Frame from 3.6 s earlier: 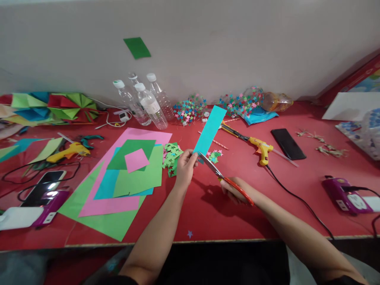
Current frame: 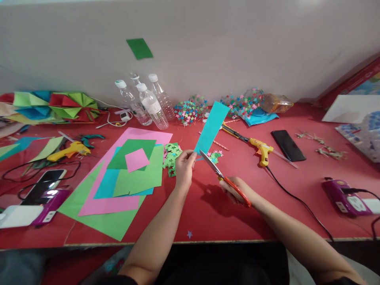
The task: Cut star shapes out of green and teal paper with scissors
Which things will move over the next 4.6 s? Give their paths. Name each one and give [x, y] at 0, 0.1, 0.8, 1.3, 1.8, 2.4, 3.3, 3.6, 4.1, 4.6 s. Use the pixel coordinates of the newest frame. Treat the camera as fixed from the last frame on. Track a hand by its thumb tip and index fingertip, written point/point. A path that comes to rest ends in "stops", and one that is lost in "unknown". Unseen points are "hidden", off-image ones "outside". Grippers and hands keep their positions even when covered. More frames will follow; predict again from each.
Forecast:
teal paper strip: [212, 128] [212, 128] [217, 137] [222, 146] [226, 143] [228, 158] [227, 162] [225, 165] [224, 163] [227, 156]

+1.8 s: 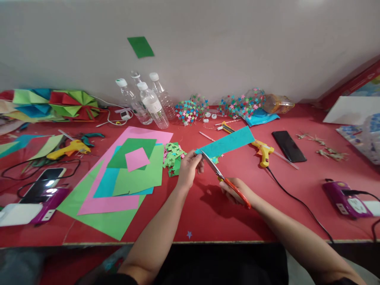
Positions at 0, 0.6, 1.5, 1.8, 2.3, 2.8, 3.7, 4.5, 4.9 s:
teal paper strip: [227, 143] [228, 158] [228, 162] [226, 166] [225, 163] [228, 156] [225, 143] [224, 142] [217, 142]

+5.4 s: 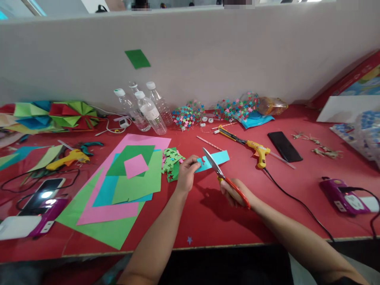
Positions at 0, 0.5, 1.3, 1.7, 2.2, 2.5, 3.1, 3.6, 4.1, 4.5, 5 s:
red and yellow handled scissors: [224, 177] [238, 163] [226, 171] [224, 174] [230, 159] [227, 165] [226, 172] [225, 179] stops
teal paper strip: [213, 160] [227, 189] [232, 194] [228, 196] stops
small teal paper star: hidden hidden hidden hidden [220, 169] [219, 175] [203, 159] stops
left hand: [200, 163]/[198, 167] [208, 178]/[206, 179] [215, 181]/[215, 185] [216, 182]/[218, 185] [221, 166]/[219, 170] [219, 176]/[214, 179] [201, 162]/[201, 164] stops
right hand: [219, 181]/[224, 193] [231, 165]/[232, 177] [220, 180]/[224, 182] [222, 183]/[226, 185] [224, 172]/[230, 179] [223, 177]/[226, 179] [220, 181]/[232, 181] [218, 188]/[231, 190] stops

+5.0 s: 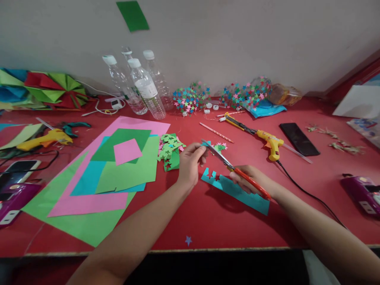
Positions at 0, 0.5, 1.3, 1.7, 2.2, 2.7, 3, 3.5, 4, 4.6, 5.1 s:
red and yellow handled scissors: [233, 169] [233, 169] [232, 170] [232, 171] [232, 171] [239, 157] [242, 153] [242, 153] [241, 154] [239, 157] [234, 161]
teal paper strip: [235, 191] [235, 191] [235, 191] [235, 191] [235, 191] [235, 191] [235, 191] [240, 197] [243, 203] [242, 191] [231, 191]
small teal paper star: [206, 144] [205, 144] [205, 145] [206, 145] [204, 146] [206, 146] [216, 153] hidden hidden hidden hidden
left hand: [205, 147]/[205, 152] [202, 145]/[201, 148] [204, 149]/[204, 152] [206, 149]/[204, 152] [204, 150]/[203, 153] [205, 148]/[205, 153] [215, 155]/[214, 160] [221, 185]/[224, 174] [222, 189]/[226, 183] [224, 171]/[226, 168] [225, 169]/[223, 161]
right hand: [226, 176]/[238, 184] [226, 178]/[236, 184] [226, 175]/[232, 187] [224, 173]/[232, 186] [223, 176]/[234, 186] [237, 156]/[234, 173] [240, 148]/[236, 166] [237, 150]/[234, 167] [234, 153]/[235, 168] [229, 171]/[235, 173] [229, 179]/[230, 177]

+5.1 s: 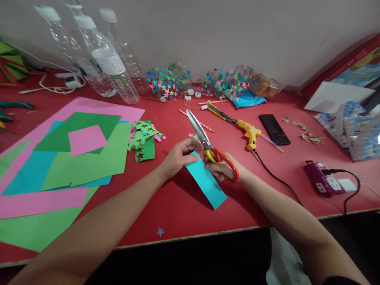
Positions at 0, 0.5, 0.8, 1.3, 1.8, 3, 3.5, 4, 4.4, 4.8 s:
red and yellow handled scissors: [211, 150] [225, 139] [232, 137] [228, 141] [237, 138] [234, 143] [221, 145] [211, 157] stops
teal paper strip: [205, 180] [202, 152] [207, 150] [189, 153] [184, 142] [192, 149] [156, 133] [161, 137] stops
left hand: [201, 157]/[200, 149] [205, 153]/[205, 152] [199, 144]/[201, 142] [211, 155]/[208, 167] [195, 147]/[200, 156] [207, 153]/[207, 166] [173, 128]/[178, 133] [178, 132]/[183, 144] [179, 133]/[185, 148] [181, 134]/[187, 148]
right hand: [205, 168]/[207, 166] [212, 149]/[216, 156] [218, 145]/[220, 155] [211, 151]/[216, 163] [220, 140]/[225, 154] [215, 148]/[218, 157] [208, 154]/[217, 157] [202, 169]/[219, 173] [201, 169]/[217, 175] [201, 165]/[210, 173]

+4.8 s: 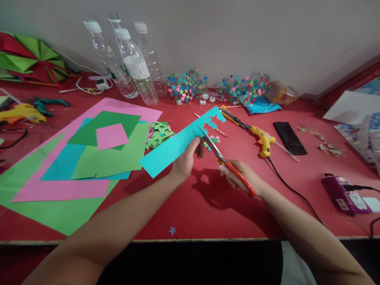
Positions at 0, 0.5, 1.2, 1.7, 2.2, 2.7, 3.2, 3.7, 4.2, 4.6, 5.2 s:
red and yellow handled scissors: [225, 162] [225, 161] [225, 163] [227, 161] [226, 161] [226, 160] [226, 162] [226, 162] [220, 166] stops
teal paper strip: [180, 141] [179, 140] [177, 136] [178, 135] [179, 134] [178, 135] [178, 135] [178, 141] [184, 145] stops
left hand: [199, 137]/[203, 151] [198, 136]/[203, 148] [196, 135]/[194, 148] [196, 136]/[191, 151] [196, 137]/[190, 151] [196, 137]/[191, 151] [191, 134]/[191, 148] [195, 136]/[194, 151] [199, 139]/[200, 152] [201, 149]/[198, 140] [202, 146]/[204, 149]
right hand: [216, 169]/[224, 177] [216, 170]/[226, 178] [218, 168]/[227, 178] [219, 167]/[230, 176] [219, 167]/[229, 175] [219, 167]/[229, 175] [218, 166]/[227, 177] [221, 165]/[226, 180] [214, 166]/[216, 184] [212, 168]/[214, 186] [210, 168]/[217, 187]

